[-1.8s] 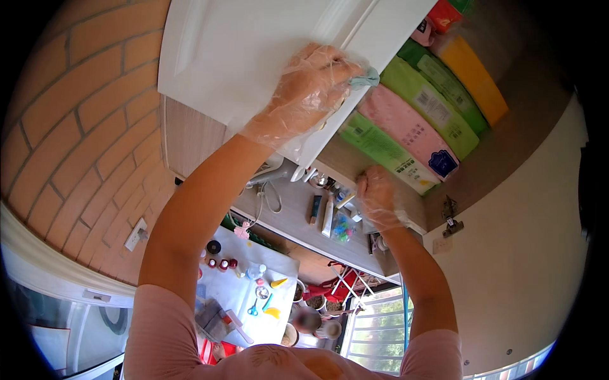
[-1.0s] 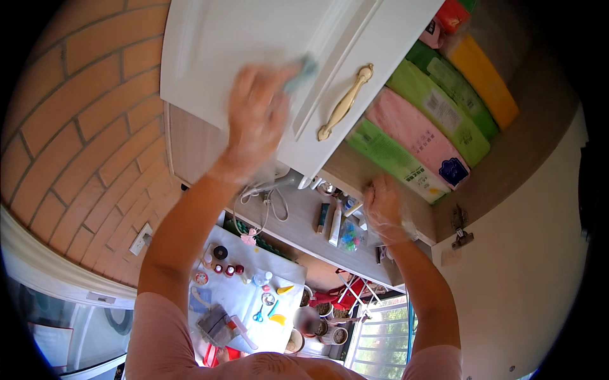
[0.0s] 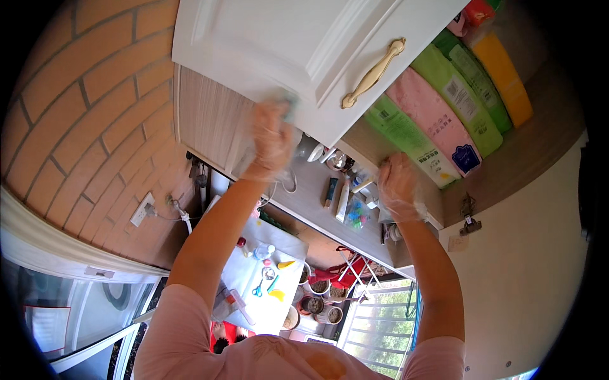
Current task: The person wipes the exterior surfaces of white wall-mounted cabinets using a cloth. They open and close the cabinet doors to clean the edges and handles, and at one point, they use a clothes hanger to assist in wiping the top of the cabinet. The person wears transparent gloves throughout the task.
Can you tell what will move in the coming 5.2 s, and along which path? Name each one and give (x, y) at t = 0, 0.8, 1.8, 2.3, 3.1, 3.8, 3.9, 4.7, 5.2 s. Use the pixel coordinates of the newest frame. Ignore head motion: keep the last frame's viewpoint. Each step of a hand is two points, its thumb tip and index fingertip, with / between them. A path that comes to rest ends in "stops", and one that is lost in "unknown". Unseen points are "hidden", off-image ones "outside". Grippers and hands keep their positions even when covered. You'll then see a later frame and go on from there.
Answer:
light green cloth: (287, 105) (306, 155) (231, 62) (195, 46) (216, 83) (262, 180) (246, 185) (348, 193) (418, 207)
left hand: (292, 124)/(295, 110) (301, 162)/(307, 148) (245, 75)/(242, 59) (190, 49)/(184, 41) (198, 74)/(193, 73) (259, 167)/(253, 157) (244, 170)/(238, 159) (352, 77)/(334, 48) (381, 87)/(350, 75)
right hand: (385, 164)/(389, 160) (386, 164)/(390, 159) (388, 165)/(390, 161) (391, 163)/(392, 161) (391, 161)/(392, 161) (384, 161)/(391, 156) (371, 154)/(376, 150) (337, 202)/(353, 179) (412, 214)/(426, 190)

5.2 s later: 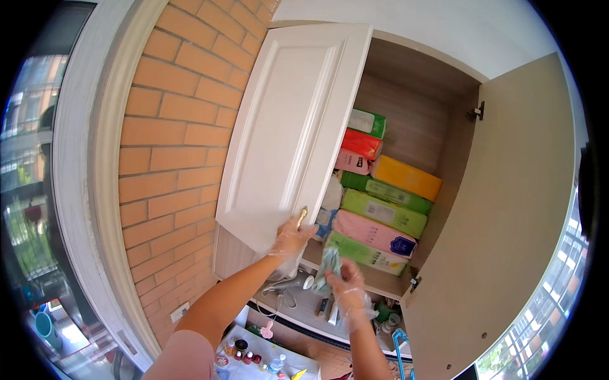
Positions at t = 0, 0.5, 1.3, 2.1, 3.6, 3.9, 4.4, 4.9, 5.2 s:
light green cloth: (328, 268) (307, 76) (323, 31) (328, 31) (334, 38) (319, 92) (295, 191) (299, 274) (259, 317)
white panelled cabinet door with gold handle: (288, 138) (284, 134) (282, 134) (278, 137) (270, 140) (272, 139) (279, 140) (313, 249) (313, 249)
left hand: (312, 226)/(300, 225) (301, 236)/(284, 237) (302, 239)/(288, 238) (303, 242)/(291, 241) (307, 241)/(296, 240) (308, 236)/(298, 234) (309, 229)/(305, 223) (287, 285)/(291, 267) (257, 324)/(258, 321)
right hand: (325, 271)/(330, 260) (318, 81)/(313, 75) (326, 38)/(329, 35) (320, 50)/(321, 45) (328, 49)/(330, 43) (314, 107)/(314, 99) (305, 190)/(303, 183) (308, 267)/(307, 266) (269, 318)/(268, 319)

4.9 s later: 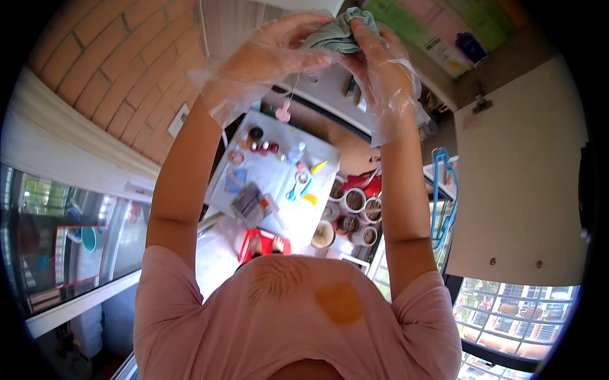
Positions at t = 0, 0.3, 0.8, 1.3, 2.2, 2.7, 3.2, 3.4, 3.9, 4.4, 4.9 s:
light green cloth: (341, 32) (273, 104) (242, 183) (254, 174) (280, 173) (290, 154) (366, 120) (333, 107) (308, 125) (280, 132) (267, 130)
white clothes hanger: hidden hidden hidden hidden hidden hidden (425, 226) (401, 198) (371, 194) (356, 198) (348, 195)
left hand: (319, 49)/(324, 21) (270, 117)/(272, 111) (235, 186)/(236, 174) (239, 182)/(246, 164) (271, 170)/(281, 162) (284, 148)/(295, 139) (358, 114)/(362, 85) (321, 102)/(329, 70) (297, 135)/(302, 109) (260, 122)/(280, 118) (261, 140)/(268, 130)
right hand: (357, 22)/(353, 22) (288, 105)/(286, 106) (370, 250)/(369, 248) (456, 221)/(448, 215) (474, 200)/(472, 198) (476, 319)/(481, 315) (425, 286)/(419, 283) (422, 265)/(410, 264) (409, 246)/(395, 249) (399, 243)/(387, 247) (395, 238)/(383, 240)

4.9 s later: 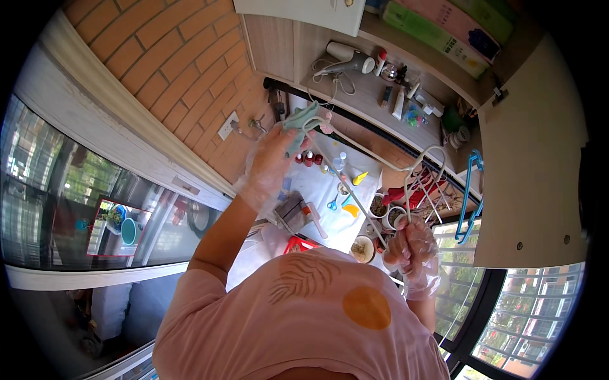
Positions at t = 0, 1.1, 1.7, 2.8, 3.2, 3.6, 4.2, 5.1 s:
light green cloth: (300, 125) (282, 125) (281, 130) (263, 93) (236, 63) (257, 55) (264, 45) (342, 65)
white clothes hanger: (369, 180) (351, 182) (344, 186) (336, 169) (344, 158) (336, 152) (348, 131) (387, 122)
left hand: (295, 132)/(302, 126) (267, 126)/(271, 115) (285, 131)/(281, 116) (226, 41)/(233, 36) outside unknown
right hand: (414, 224)/(403, 226) (400, 214)/(389, 217) (380, 215)/(369, 217) (372, 197)/(360, 200) (380, 189)/(365, 190) (373, 182)/(356, 184) (378, 162)/(361, 162) (407, 167)/(394, 164)

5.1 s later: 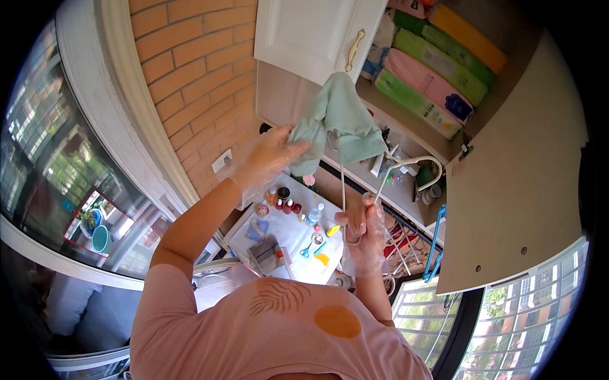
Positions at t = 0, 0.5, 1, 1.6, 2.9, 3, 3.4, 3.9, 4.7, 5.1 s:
light green cloth: (335, 122) (304, 152) (287, 177) (314, 144) (295, 125) (305, 97) outside hidden hidden hidden
white clothes hanger: (364, 169) (323, 179) (330, 206) (345, 185) (308, 171) (317, 142) outside outside outside outside
white panelled cabinet door with gold handle: (316, 30) (316, 30) (316, 30) (316, 30) (316, 30) (316, 30) outside outside stops
left hand: (307, 145)/(308, 129) (294, 134)/(298, 131) (282, 121)/(285, 122) (283, 152)/(289, 140) (298, 108)/(290, 101) (300, 75)/(293, 72) (349, 59)/(344, 58) (363, 64)/(362, 67) stops
right hand: (376, 206)/(366, 203) (341, 218)/(333, 213) (358, 238)/(345, 239) (368, 219)/(354, 216) (325, 194)/(307, 187) (336, 173)/(318, 163) (421, 21)/(403, 10) outside outside outside

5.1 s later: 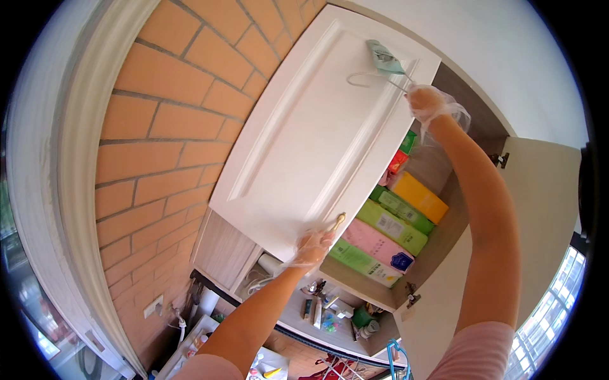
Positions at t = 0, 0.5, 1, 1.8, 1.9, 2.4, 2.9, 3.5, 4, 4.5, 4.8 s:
light green cloth: (384, 58) (391, 59) (345, 42) (374, 34) (396, 51) (407, 57) (377, 41) (356, 45) (391, 57) (372, 43) (370, 36)
white clothes hanger: (390, 76) (400, 75) (356, 47) (379, 55) (397, 69) (404, 77) (374, 60) (362, 67) (408, 62) (390, 47) (387, 48)
left hand: (326, 238)/(327, 236) (331, 241)/(330, 239) (333, 239)/(332, 237) (334, 235)/(331, 238) (335, 236)/(333, 240) (339, 231)/(326, 236) stops
right hand: (406, 96)/(413, 99) (417, 94)/(422, 95) (383, 67)/(382, 62) (381, 76)/(398, 69) (396, 84)/(410, 79) (407, 101)/(410, 91) (366, 76)/(372, 74) (365, 83)/(380, 76) (423, 79)/(428, 88) (396, 53)/(404, 63) (404, 54)/(408, 65)

